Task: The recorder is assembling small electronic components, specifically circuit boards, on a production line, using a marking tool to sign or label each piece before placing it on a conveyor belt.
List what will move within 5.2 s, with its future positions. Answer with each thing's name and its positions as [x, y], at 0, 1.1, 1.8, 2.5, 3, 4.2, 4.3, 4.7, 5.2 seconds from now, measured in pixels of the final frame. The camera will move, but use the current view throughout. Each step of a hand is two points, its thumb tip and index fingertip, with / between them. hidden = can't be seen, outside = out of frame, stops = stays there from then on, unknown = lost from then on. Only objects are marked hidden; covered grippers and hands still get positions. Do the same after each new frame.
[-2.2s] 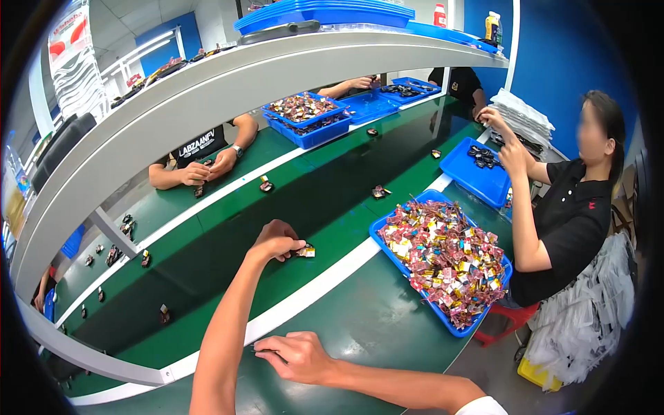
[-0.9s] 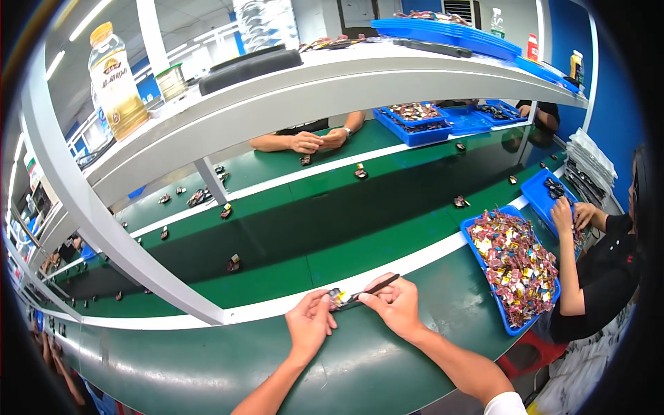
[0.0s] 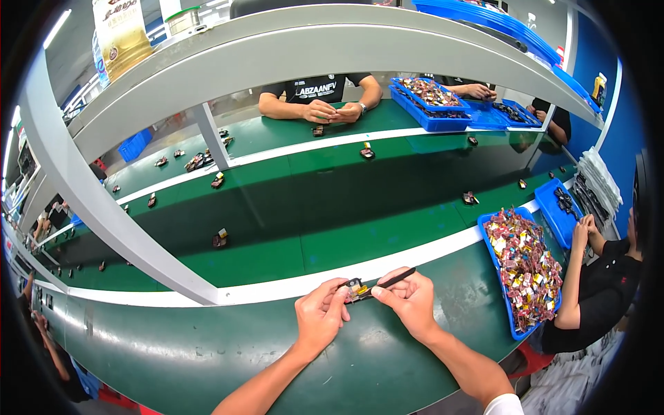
black tweezer-like tool: [390, 281] [394, 283] [394, 289] [393, 292] [392, 296] [384, 311] [384, 312] [379, 315] [378, 294]
small black circuit board assembly: [355, 289] [360, 290] [360, 293] [358, 296] [355, 293] [357, 290] [356, 290] [357, 292] [301, 238]
left hand: [347, 290]/[348, 281] [343, 285]/[351, 280] [345, 288]/[355, 282] [347, 289]/[356, 284] [345, 288]/[354, 284] [351, 295]/[353, 278] [351, 295]/[353, 279] [349, 293]/[353, 282] [294, 239]/[294, 234]
right hand: [376, 290]/[383, 282] [376, 292]/[383, 285] [375, 295]/[381, 290] [373, 298]/[379, 294] [373, 301]/[379, 297] [369, 307]/[370, 308] [369, 308]/[370, 309] [368, 309]/[367, 310] [371, 293]/[377, 291]

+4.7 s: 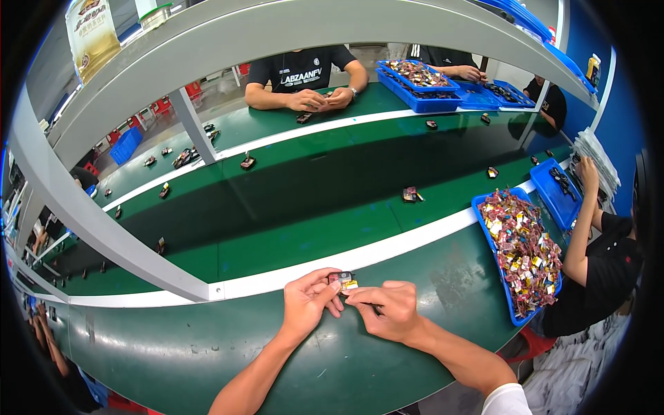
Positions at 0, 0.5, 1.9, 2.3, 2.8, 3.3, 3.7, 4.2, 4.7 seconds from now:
black tweezer-like tool: [369, 304] [367, 283] [373, 273] [386, 263] [381, 273] [382, 269] [384, 269] [387, 273] [385, 278]
small black circuit board assembly: [343, 282] [285, 227] [241, 234] stops
small black circuit board assembly: [411, 194] [411, 194] [360, 241] [341, 275] [337, 278] [339, 279] stops
left hand: [339, 283]/[342, 271] [281, 229]/[281, 224] [331, 236]/[331, 234] [332, 271]/[330, 266] [339, 276]/[336, 270] [340, 276]/[338, 272] [339, 276]/[340, 267] stops
right hand: [358, 299]/[356, 299] [361, 282]/[366, 279] [357, 281]/[365, 275] [371, 271]/[378, 262] [367, 280]/[373, 272] [369, 277]/[374, 269] [369, 277]/[374, 269] [368, 282]/[374, 277] [366, 284]/[372, 279]

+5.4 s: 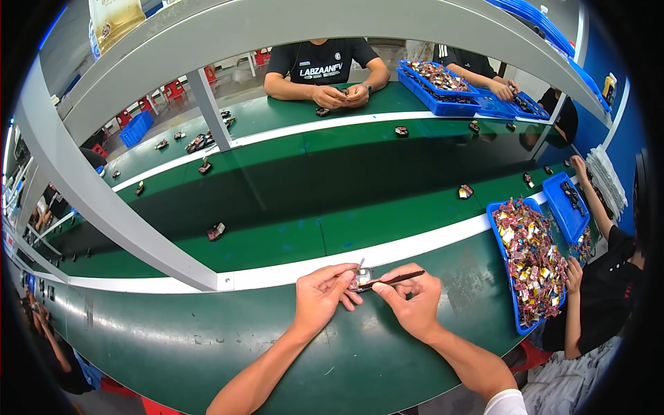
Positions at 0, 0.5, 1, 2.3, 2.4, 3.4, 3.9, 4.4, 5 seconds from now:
black tweezer-like tool: [397, 279] [397, 281] [392, 289] [387, 294] [387, 294] [391, 274] [389, 272] [382, 274] [380, 279]
small black circuit board assembly: [362, 279] [363, 280] [360, 282] hidden hidden [349, 264] [287, 264] stops
right hand: [378, 284]/[385, 278] [377, 285]/[384, 280] [375, 290]/[382, 286] [373, 294]/[379, 293] [373, 294]/[379, 293] [379, 278]/[385, 273] [377, 274]/[382, 269] [374, 278]/[378, 271] [373, 282]/[379, 276]

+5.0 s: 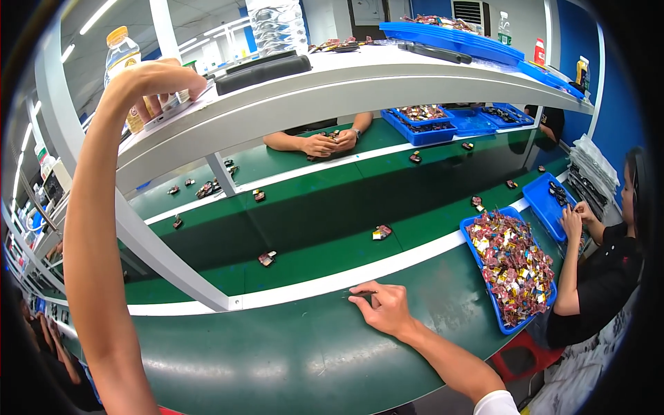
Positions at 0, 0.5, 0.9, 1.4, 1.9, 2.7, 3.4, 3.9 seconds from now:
small black circuit board assembly: [382, 232] [382, 232] [382, 232] [382, 232] [382, 232] [382, 232] [334, 246] [325, 249]
left hand: [198, 91]/[181, 89] [203, 83]/[189, 87] [202, 80]/[189, 83] [209, 77]/[186, 81] [213, 77]/[187, 83] [212, 77]/[182, 78] [331, 240]/[341, 233] [328, 250]/[329, 244]

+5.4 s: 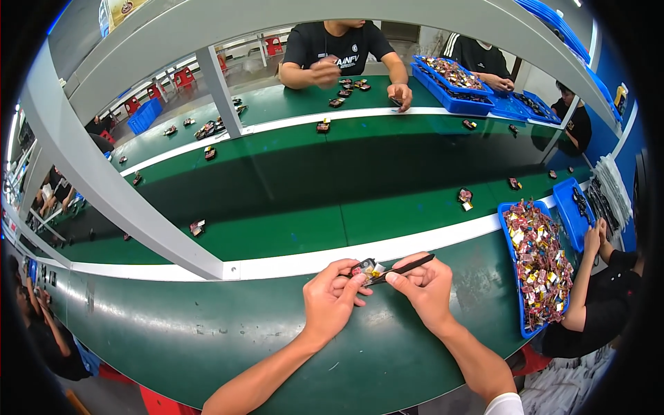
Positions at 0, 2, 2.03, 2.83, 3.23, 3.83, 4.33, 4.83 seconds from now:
black tweezer-like tool: [407, 267] [406, 277] [406, 277] [403, 282] [401, 286] [394, 299] [393, 299] [388, 303]
right hand: [391, 276]/[397, 268] [387, 282]/[394, 276] [387, 282]/[394, 276] [384, 287]/[391, 283] [382, 290]/[388, 287] [380, 296]/[381, 297] stops

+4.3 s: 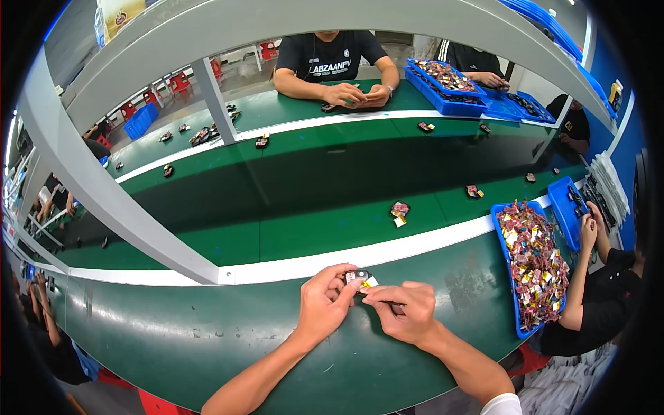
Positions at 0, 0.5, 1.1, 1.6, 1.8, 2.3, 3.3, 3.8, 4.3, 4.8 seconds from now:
black tweezer-like tool: [386, 302] [382, 306] [386, 295] [377, 287] [378, 288] [385, 279] [399, 271] stops
small black circuit board assembly: [360, 279] [359, 280] [351, 268] [287, 228] [265, 214] stops
small black circuit board assembly: [399, 212] [399, 212] [399, 212] [399, 212] [399, 212] [392, 224] [348, 279] [353, 277] stops
left hand: [356, 281]/[355, 269] [353, 281]/[354, 270] [339, 263]/[341, 258] [330, 198]/[328, 189] [370, 212]/[372, 203] [349, 220]/[343, 219] [352, 272]/[352, 265] stops
right hand: [374, 298]/[372, 299] [372, 299]/[370, 299] [373, 289]/[376, 288] [373, 283]/[378, 283] [372, 286]/[376, 284] [375, 283]/[380, 281] [383, 277]/[390, 270] stops

